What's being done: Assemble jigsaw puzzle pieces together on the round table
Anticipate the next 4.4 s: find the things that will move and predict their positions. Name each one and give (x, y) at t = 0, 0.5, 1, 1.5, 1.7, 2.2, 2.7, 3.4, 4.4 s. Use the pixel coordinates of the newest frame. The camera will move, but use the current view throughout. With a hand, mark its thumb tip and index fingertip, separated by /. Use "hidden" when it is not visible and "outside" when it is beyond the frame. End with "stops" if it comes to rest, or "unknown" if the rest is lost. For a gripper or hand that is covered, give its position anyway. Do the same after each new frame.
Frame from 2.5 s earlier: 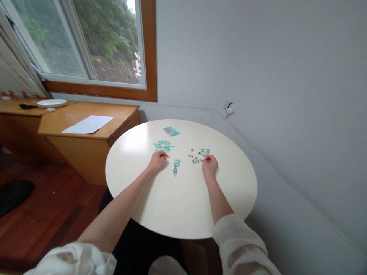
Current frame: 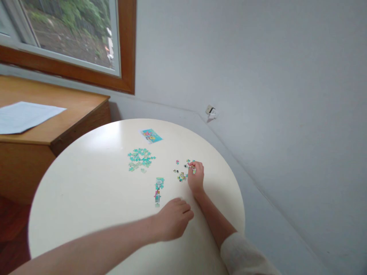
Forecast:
left hand: (184, 220)/(186, 224) (193, 221)/(196, 206) (192, 226)/(195, 208) stops
right hand: (191, 170)/(189, 167) (204, 167)/(199, 160) (197, 165)/(196, 159) (193, 165)/(190, 162) (191, 165)/(190, 160) (188, 166)/(184, 162) (188, 165)/(185, 162) (190, 165)/(187, 159) (190, 165)/(187, 159)

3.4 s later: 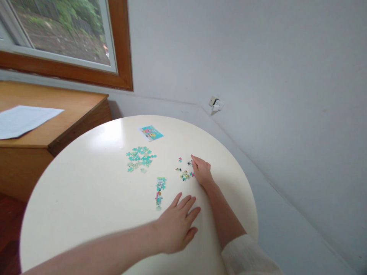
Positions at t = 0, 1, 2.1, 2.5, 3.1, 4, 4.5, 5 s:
small green jigsaw puzzle piece: hidden hidden (191, 158) (197, 156) (201, 157) stops
right hand: (193, 162)/(190, 156) (193, 162)/(190, 155) (192, 163)/(188, 159) (197, 158)/(194, 158) (200, 158)/(201, 156) stops

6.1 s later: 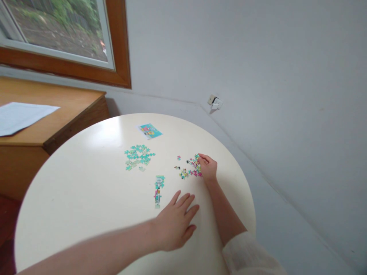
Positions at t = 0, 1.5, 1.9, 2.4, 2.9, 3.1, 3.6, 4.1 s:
small green jigsaw puzzle piece: (197, 157) (196, 156) (196, 157) (196, 156) (191, 156) (182, 159) (172, 168) (164, 184)
right hand: (199, 157)/(197, 155) (197, 156)/(196, 155) (197, 156)/(196, 155) (196, 158)/(196, 155) (191, 157)/(190, 155) (183, 159)/(182, 159) (173, 167)/(174, 168) (164, 185)/(167, 184)

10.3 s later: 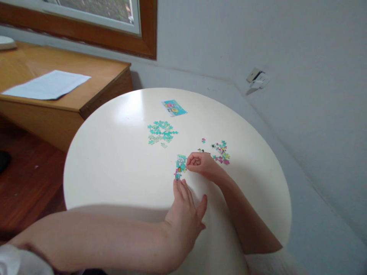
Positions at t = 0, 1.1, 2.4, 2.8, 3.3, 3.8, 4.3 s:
left hand: (205, 223)/(206, 195) (205, 223)/(206, 194) (206, 224)/(206, 195) (208, 221)/(208, 194) (211, 217)/(209, 190) stops
right hand: (187, 167)/(188, 167) (187, 168)/(188, 168) (190, 166)/(187, 165) (188, 161)/(190, 161) (204, 147)/(206, 149) (220, 145)/(221, 145) (220, 144)/(220, 144)

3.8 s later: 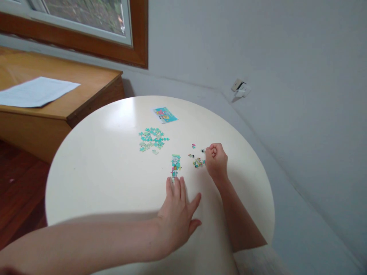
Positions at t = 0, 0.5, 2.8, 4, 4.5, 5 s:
right hand: (208, 150)/(209, 150) (208, 149)/(209, 149) (236, 148)/(235, 150) (225, 150)/(228, 155) (225, 149)/(226, 155) (225, 148)/(227, 149)

